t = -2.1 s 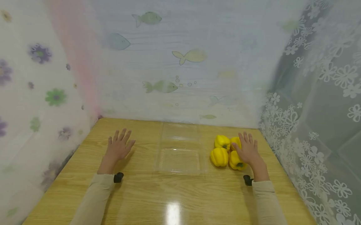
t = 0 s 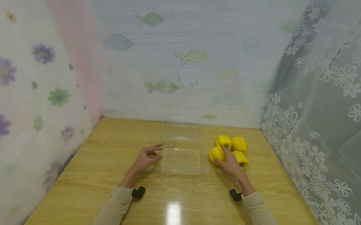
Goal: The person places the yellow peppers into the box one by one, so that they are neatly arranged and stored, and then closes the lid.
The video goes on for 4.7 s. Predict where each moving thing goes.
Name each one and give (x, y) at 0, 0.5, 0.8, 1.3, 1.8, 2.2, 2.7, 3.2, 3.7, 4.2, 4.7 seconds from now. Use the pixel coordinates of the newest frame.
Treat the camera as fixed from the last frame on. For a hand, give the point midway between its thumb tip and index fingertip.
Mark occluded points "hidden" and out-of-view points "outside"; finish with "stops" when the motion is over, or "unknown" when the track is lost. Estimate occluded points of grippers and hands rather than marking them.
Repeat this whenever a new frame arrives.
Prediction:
yellow bell pepper: (217, 156) (217, 156) (216, 154) (215, 153) (215, 153) (215, 152) (217, 149) (217, 146) (216, 144) (210, 143) (201, 144)
right hand: (216, 152) (217, 152) (217, 152) (215, 151) (215, 151) (215, 150) (217, 147) (218, 146) (217, 144) (211, 144) (202, 144)

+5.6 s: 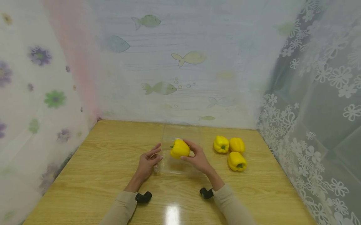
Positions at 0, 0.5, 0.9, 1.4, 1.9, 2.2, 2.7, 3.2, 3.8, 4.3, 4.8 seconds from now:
yellow bell pepper: (180, 149) (176, 148) (173, 148) (173, 150) stops
right hand: (180, 148) (176, 147) (174, 147) (172, 148) (172, 148) (173, 147) (172, 148) (173, 147) (172, 147) (174, 146) (185, 143)

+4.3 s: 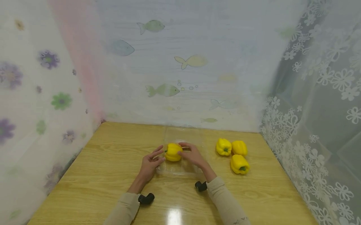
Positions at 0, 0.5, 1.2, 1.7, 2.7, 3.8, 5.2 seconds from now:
yellow bell pepper: (240, 164) (240, 164) (240, 164) (238, 164) (235, 166) (218, 163) (217, 160)
right hand: (176, 148) (187, 145) (220, 147) (233, 156) (235, 162) (217, 160) (215, 158)

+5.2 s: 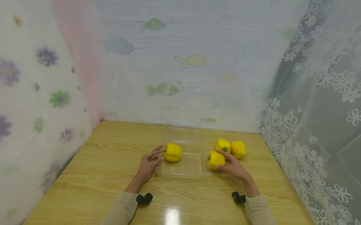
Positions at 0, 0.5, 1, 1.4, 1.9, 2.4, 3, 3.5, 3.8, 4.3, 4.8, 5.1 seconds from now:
yellow bell pepper: (217, 160) (218, 157) (219, 154) (218, 151) (210, 150) (202, 150) (196, 150) (194, 150) (193, 151) stops
right hand: (214, 158) (217, 155) (217, 153) (217, 150) (210, 149) (202, 149) (195, 149) (191, 148) stops

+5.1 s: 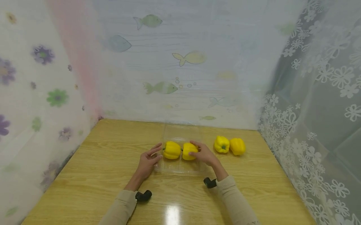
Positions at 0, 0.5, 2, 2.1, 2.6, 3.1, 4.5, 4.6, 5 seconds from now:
right hand: (188, 147) (188, 147) (191, 146) (193, 145) (200, 139) (212, 139) (236, 140) (236, 142) (237, 143)

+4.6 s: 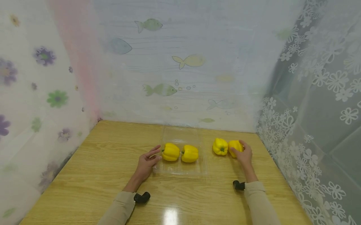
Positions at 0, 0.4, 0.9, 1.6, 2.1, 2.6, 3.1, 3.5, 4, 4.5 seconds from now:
yellow bell pepper: (235, 149) (236, 149) (236, 148) (237, 149) (238, 148) (239, 145) (239, 143) (237, 142) (232, 144) (228, 142)

